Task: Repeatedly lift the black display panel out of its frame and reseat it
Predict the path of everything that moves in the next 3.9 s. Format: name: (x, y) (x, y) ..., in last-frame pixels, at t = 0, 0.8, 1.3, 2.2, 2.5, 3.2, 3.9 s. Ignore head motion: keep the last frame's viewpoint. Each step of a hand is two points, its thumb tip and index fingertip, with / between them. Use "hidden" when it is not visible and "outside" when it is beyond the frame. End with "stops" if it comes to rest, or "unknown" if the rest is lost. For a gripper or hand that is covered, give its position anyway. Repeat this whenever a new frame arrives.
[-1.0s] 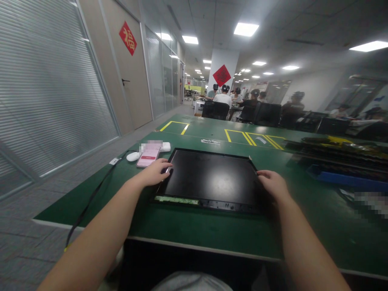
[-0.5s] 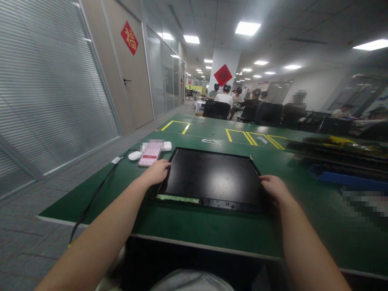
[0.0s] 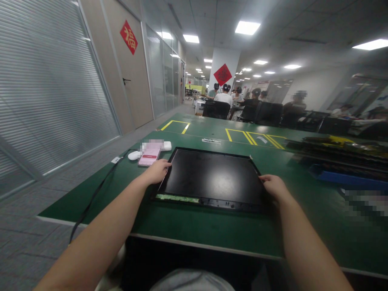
left hand: (166, 168)/(173, 165) (165, 169)/(173, 163) (164, 170)/(175, 163) (174, 163)/(173, 155) (174, 166)/(173, 155) (175, 166)/(177, 155) (175, 166)/(178, 155)

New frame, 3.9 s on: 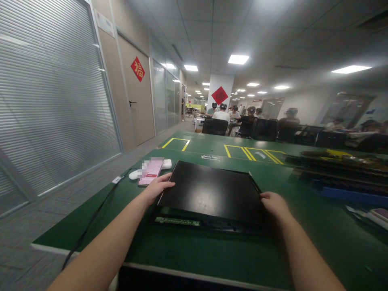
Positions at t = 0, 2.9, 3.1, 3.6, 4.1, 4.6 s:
black display panel: (212, 188) (280, 185) (278, 184) (276, 181) stops
left hand: (175, 185)/(178, 173) (171, 192)/(178, 184) stops
right hand: (264, 200)/(259, 197) (300, 190)/(310, 187) (295, 190)/(303, 190) (291, 193)/(297, 192) (288, 197)/(293, 193) (287, 197)/(291, 192)

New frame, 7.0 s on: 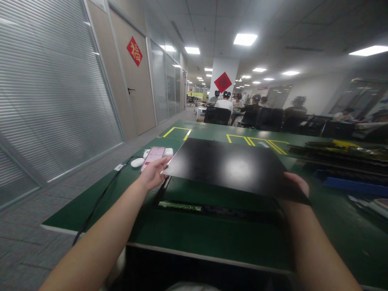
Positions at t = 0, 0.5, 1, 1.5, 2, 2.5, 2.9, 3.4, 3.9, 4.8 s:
black display panel: (229, 165) (212, 166) (211, 169) (213, 171) (213, 173) stops
left hand: (168, 159)/(176, 158) (162, 160)/(168, 152) (166, 162)/(167, 156) (172, 165)/(168, 158) (173, 168)/(168, 161) (174, 169)/(170, 162) stops
right hand: (284, 176)/(283, 171) (262, 182)/(255, 175) (266, 179)/(268, 170) (266, 180)/(268, 173) (266, 180)/(266, 175) (267, 182)/(267, 177) stops

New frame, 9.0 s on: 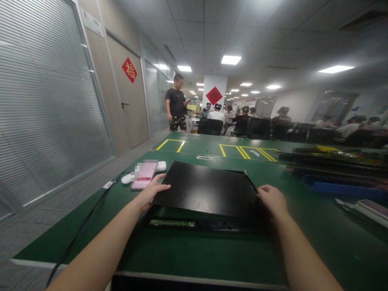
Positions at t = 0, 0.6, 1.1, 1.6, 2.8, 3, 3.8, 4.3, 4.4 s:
left hand: (172, 186)/(169, 175) (173, 187)/(170, 175) (173, 182)/(170, 175) (173, 185)/(170, 176) (172, 187)/(169, 185) (171, 188)/(170, 187) (170, 190)/(168, 187) (170, 191)/(169, 185) (170, 192)/(170, 182)

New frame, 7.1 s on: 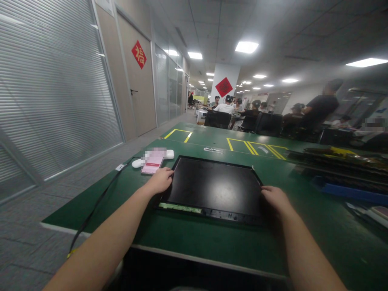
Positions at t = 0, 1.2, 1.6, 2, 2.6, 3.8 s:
left hand: (170, 177)/(176, 174) (168, 178)/(175, 173) (168, 178)/(175, 173) (168, 178)/(175, 173) (167, 178)/(178, 174) (173, 170)/(172, 163)

